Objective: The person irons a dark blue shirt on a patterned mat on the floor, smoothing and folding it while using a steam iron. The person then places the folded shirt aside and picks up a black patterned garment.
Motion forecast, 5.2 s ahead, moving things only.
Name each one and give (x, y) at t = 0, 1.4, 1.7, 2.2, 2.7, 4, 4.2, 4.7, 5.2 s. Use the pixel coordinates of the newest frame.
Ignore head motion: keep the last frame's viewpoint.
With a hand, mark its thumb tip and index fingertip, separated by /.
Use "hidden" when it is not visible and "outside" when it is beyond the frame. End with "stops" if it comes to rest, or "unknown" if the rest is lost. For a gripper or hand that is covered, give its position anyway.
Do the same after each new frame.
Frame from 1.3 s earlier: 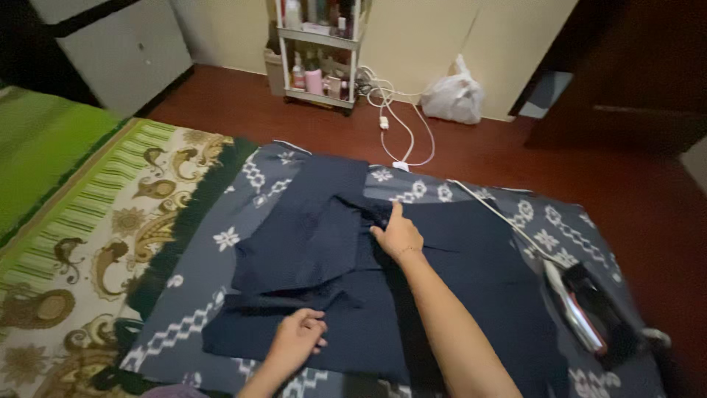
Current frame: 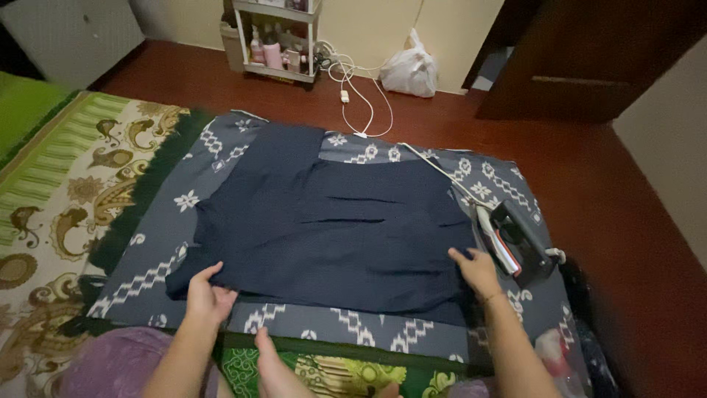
dark blue shirt: (326, 235) (323, 235) (328, 235) (325, 232) (335, 232) (326, 228) (325, 247) (327, 251) (328, 239)
left hand: (221, 264)/(231, 257) (235, 280)/(224, 290) (332, 288)/(333, 254) (273, 240)/(261, 210) (266, 174)/(249, 160) (196, 180)/(206, 178) (196, 232)/(206, 231) (225, 197)/(224, 209) (215, 171)/(225, 171)
right hand: (451, 251)/(463, 253) (403, 263)/(417, 242) (331, 283)/(335, 252) (384, 233)/(406, 210) (394, 179)/(407, 166) (473, 224)/(464, 208) (466, 267)/(452, 244) (439, 219)/(444, 216) (453, 213)/(459, 210)

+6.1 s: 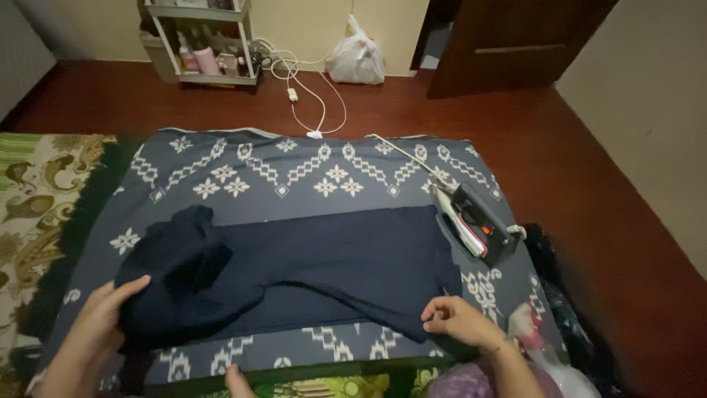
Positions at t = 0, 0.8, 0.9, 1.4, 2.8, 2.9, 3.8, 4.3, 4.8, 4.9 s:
dark blue shirt: (289, 274) (293, 273) (293, 269) (300, 269) (276, 277) (274, 277) (295, 262) (283, 286) (275, 275) (271, 275)
steam iron with white cord: (475, 223) (475, 223) (475, 223) (475, 223) (339, 219) (299, 237) (169, 231) (244, 260) (174, 245) (163, 242)
left hand: (143, 282)/(150, 287) (170, 296)/(162, 307) (167, 255)/(152, 261) (163, 222)/(153, 233) (154, 257)/(152, 267) (155, 257)/(153, 266) (155, 259)/(156, 270) (150, 263)/(154, 269) stops
right hand: (422, 328)/(422, 324) (368, 270)/(386, 241) (369, 255)/(388, 229) (373, 229)/(389, 204) (327, 213)/(343, 197) (290, 234)/(306, 217) (151, 231)/(168, 214) (225, 257)/(241, 235) (164, 247)/(187, 226) (149, 241)/(172, 220)

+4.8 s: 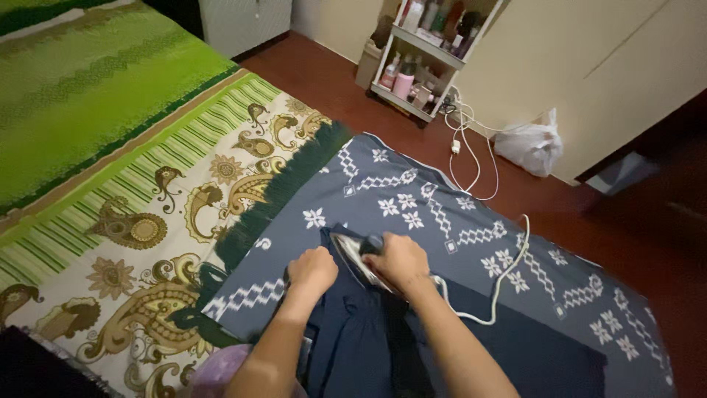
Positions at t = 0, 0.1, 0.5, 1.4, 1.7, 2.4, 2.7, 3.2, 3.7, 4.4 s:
dark blue shirt: (425, 337) (422, 335) (440, 332) (445, 342) (424, 336) (421, 329) (414, 328) (416, 328) (421, 325) (410, 331)
steam iron with white cord: (368, 260) (360, 251) (358, 248) (393, 262) (455, 303) (485, 380) (454, 309) (451, 291) (588, 397) (596, 391)
left hand: (326, 259)/(323, 261) (327, 258)/(323, 262) (333, 254)/(324, 248) (344, 261)/(339, 240) (345, 261)/(340, 240) (378, 269)/(379, 242) (394, 291)/(397, 260) (395, 287)/(393, 254) (393, 287)/(391, 254) (385, 291)/(384, 258)
right hand: (364, 258)/(386, 250) (354, 245)/(375, 236) (350, 238)/(368, 230) (393, 253)/(411, 248) (455, 285)/(473, 284) (482, 374)/(504, 370) (449, 304)/(471, 301) (450, 278)/(471, 276) (587, 370)/(614, 384) (600, 371)/(622, 380)

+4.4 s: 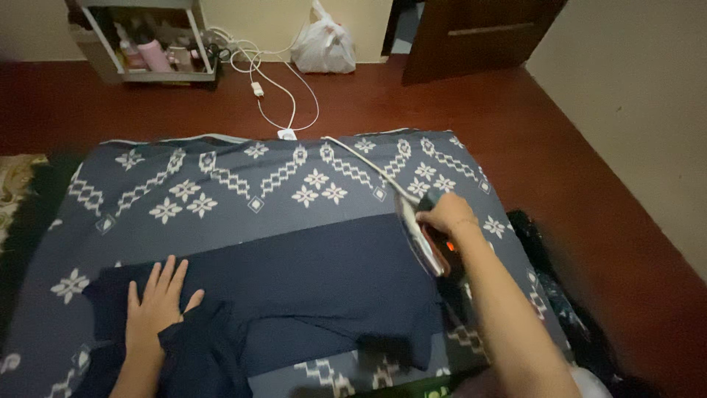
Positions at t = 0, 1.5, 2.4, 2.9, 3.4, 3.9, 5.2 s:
dark blue shirt: (260, 304) (252, 315) (270, 291) (267, 293) (266, 292) (263, 290) (258, 302)
steam iron with white cord: (431, 232) (298, 296) (384, 330) (397, 344) (362, 333) (381, 340) (335, 296)
left hand: (203, 292)/(182, 261) (197, 293)/(175, 262) (249, 322)/(256, 310) (239, 316)/(254, 295) (236, 317)/(255, 298) (235, 324)/(254, 295) (232, 319)/(237, 307)
right hand: (418, 218)/(440, 211) (292, 301)/(303, 280) (388, 339)/(395, 313) (403, 346)/(408, 319) (360, 338)/(367, 311) (384, 349)/(395, 323) (332, 296)/(343, 276)

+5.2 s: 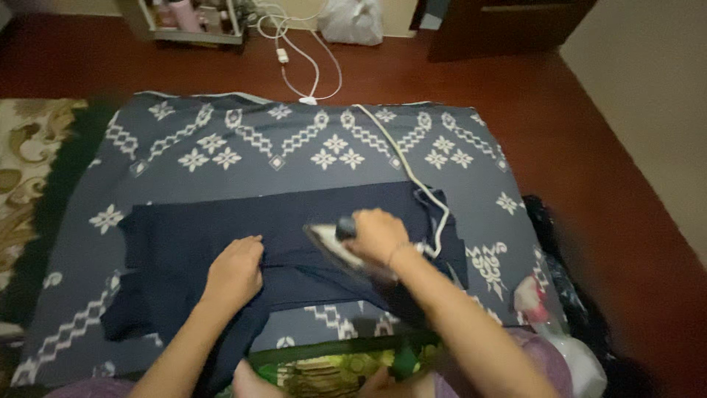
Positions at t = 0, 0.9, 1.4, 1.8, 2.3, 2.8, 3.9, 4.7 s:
steam iron with white cord: (348, 245) (440, 204) (443, 204) (447, 195) (441, 179) (404, 264) (383, 291) (420, 295)
left hand: (254, 258)/(259, 248) (398, 263)/(385, 222) (405, 277)/(399, 233) (416, 291)/(418, 249) (399, 347)/(403, 305) (380, 338)/(377, 310) (335, 310)/(322, 280) (337, 309)/(335, 282)
right hand: (346, 245)/(357, 229) (428, 189)/(447, 182) (429, 191)/(447, 184) (434, 185)/(453, 176) (429, 182)/(446, 172) (394, 257)/(404, 239) (373, 276)/(385, 264) (412, 282)/(422, 262)

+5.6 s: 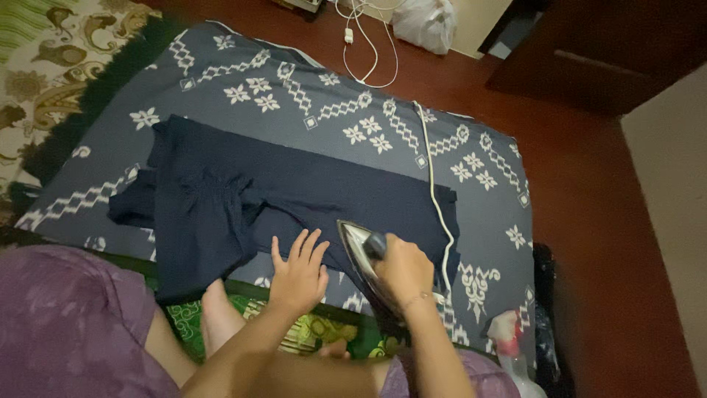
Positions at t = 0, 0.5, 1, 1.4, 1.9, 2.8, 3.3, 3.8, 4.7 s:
dark blue shirt: (293, 205) (293, 205) (293, 205) (293, 205) (298, 207) (302, 213) (301, 211) (292, 208) (310, 215)
steam iron with white cord: (373, 265) (441, 251) (454, 214) (482, 215) (496, 232) stops
left hand: (322, 269)/(324, 244) (322, 269)/(321, 244) (323, 270)/(324, 243) (323, 269)/(323, 243) (294, 270)/(290, 230) (173, 213)/(174, 217) (193, 204)/(179, 198) (227, 240)/(222, 225) (234, 142)/(231, 138)
right hand: (373, 258)/(386, 250) (437, 242)/(461, 236) (452, 206)/(475, 195) (470, 202)/(509, 174) (358, 283)/(353, 250) (413, 230)/(433, 213) (364, 232)/(389, 208) (252, 248)/(279, 170) (424, 231)/(440, 229)

